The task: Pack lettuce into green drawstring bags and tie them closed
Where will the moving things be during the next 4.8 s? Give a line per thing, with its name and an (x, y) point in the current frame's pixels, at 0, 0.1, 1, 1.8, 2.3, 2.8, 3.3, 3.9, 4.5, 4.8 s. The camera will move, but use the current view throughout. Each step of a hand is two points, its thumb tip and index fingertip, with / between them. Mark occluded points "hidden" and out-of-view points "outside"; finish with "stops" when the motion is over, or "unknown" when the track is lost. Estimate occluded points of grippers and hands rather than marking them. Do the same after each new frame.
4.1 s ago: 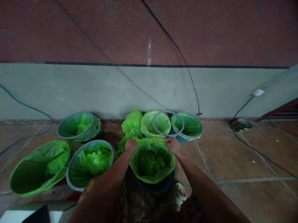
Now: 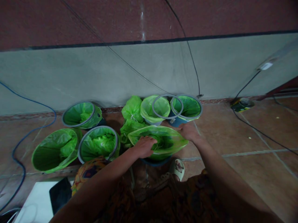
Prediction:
left hand: (151, 151)/(156, 144) (151, 155)/(156, 149) (153, 147)/(153, 149) (162, 134)/(159, 139) (156, 116)/(157, 124) (149, 107)/(150, 109) (156, 122)/(157, 125) (163, 129)/(164, 135) (158, 130)/(161, 129) (154, 126)/(161, 125)
right hand: (174, 131)/(176, 131) (171, 130)/(171, 129) (156, 124)/(156, 125) (159, 109)/(161, 114) (161, 104)/(162, 110) (147, 124)/(148, 128) (161, 104)/(160, 108) (159, 108)/(155, 111) (160, 124)/(159, 126) (157, 124)/(155, 127)

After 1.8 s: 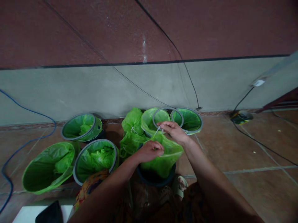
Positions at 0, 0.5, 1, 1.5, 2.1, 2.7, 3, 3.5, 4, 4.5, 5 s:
filled green drawstring bag: (161, 158) (158, 160) (155, 161) (158, 158) (161, 163) (160, 161) (159, 163) stops
left hand: (163, 152)/(161, 157) (158, 136)/(158, 143) (151, 124)/(151, 126) (157, 138)/(159, 140) (165, 145)/(166, 151) (159, 146)/(162, 145) (155, 142)/(162, 141) (159, 138)/(160, 139) (158, 140)/(161, 140) (159, 139)/(162, 140) (154, 140)/(153, 144)
right hand: (160, 125)/(162, 129) (163, 121)/(163, 126) (149, 141)/(150, 144) (162, 121)/(161, 124) (160, 124)/(156, 126) (162, 140)/(160, 141) (158, 140)/(156, 142) (161, 137)/(159, 137) (165, 133)/(165, 136) (163, 129)/(164, 133) (165, 128)/(168, 132)

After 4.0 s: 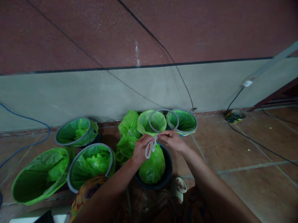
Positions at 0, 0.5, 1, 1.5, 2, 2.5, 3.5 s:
left hand: (153, 143)/(156, 143) (154, 142)/(157, 142) (149, 143)/(149, 147) (155, 142)/(154, 143) (154, 138)/(155, 142) (150, 137)/(150, 141) (155, 146)/(153, 144)
right hand: (160, 135)/(160, 138) (157, 131)/(159, 135) (160, 130)/(163, 134) (153, 138)/(153, 142) (150, 141)/(148, 136) (148, 144)/(147, 136) (153, 145)/(154, 145)

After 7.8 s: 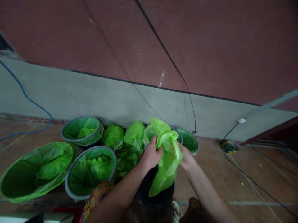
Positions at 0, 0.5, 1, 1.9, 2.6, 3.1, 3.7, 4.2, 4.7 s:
empty green drawstring bag: (167, 156) (160, 155) (160, 158) (171, 147) (194, 135) (203, 146) (189, 148) (228, 162) (230, 181)
left hand: (160, 147)/(161, 138) (149, 140)/(152, 135) (166, 149)/(168, 144) (157, 142)/(160, 143) (171, 145)/(165, 145) (160, 139)/(159, 136) (156, 137)/(153, 132) (178, 152)/(179, 143) (179, 164)/(188, 150)
right hand: (175, 141)/(171, 142) (193, 152)/(190, 149) (171, 152)/(169, 151) (177, 161)/(174, 159) (164, 164)/(163, 166) (212, 155)/(212, 145) (235, 163)/(232, 156) (178, 157)/(175, 152) (183, 160)/(183, 164)

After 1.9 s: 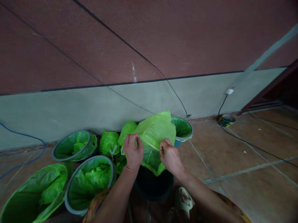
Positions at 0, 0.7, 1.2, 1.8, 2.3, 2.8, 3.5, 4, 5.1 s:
empty green drawstring bag: (154, 140) (171, 122) (183, 131) (173, 136) (207, 140) (211, 159) (212, 171) (224, 163) (213, 158)
left hand: (138, 140)/(140, 140) (150, 139)/(146, 140) (141, 136)/(141, 133) (137, 135)/(134, 131) (160, 144)/(160, 135) (163, 155)/(169, 139) (169, 159)/(173, 158) (154, 152)/(160, 141) (153, 156)/(156, 152)
right hand: (164, 152)/(160, 151) (150, 159)/(150, 161) (193, 137)/(192, 128) (220, 138)/(217, 132) (162, 149)/(158, 145) (166, 150)/(166, 154) (232, 134)/(245, 138) outside (288, 129)/outside

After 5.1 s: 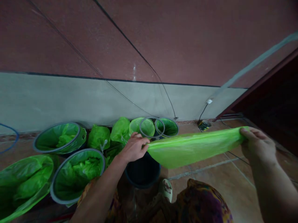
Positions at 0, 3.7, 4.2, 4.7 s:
empty green drawstring bag: (193, 149) hidden (140, 208) (133, 218)
right hand: (239, 130)/(245, 130) outside (159, 183)/(161, 178) unknown

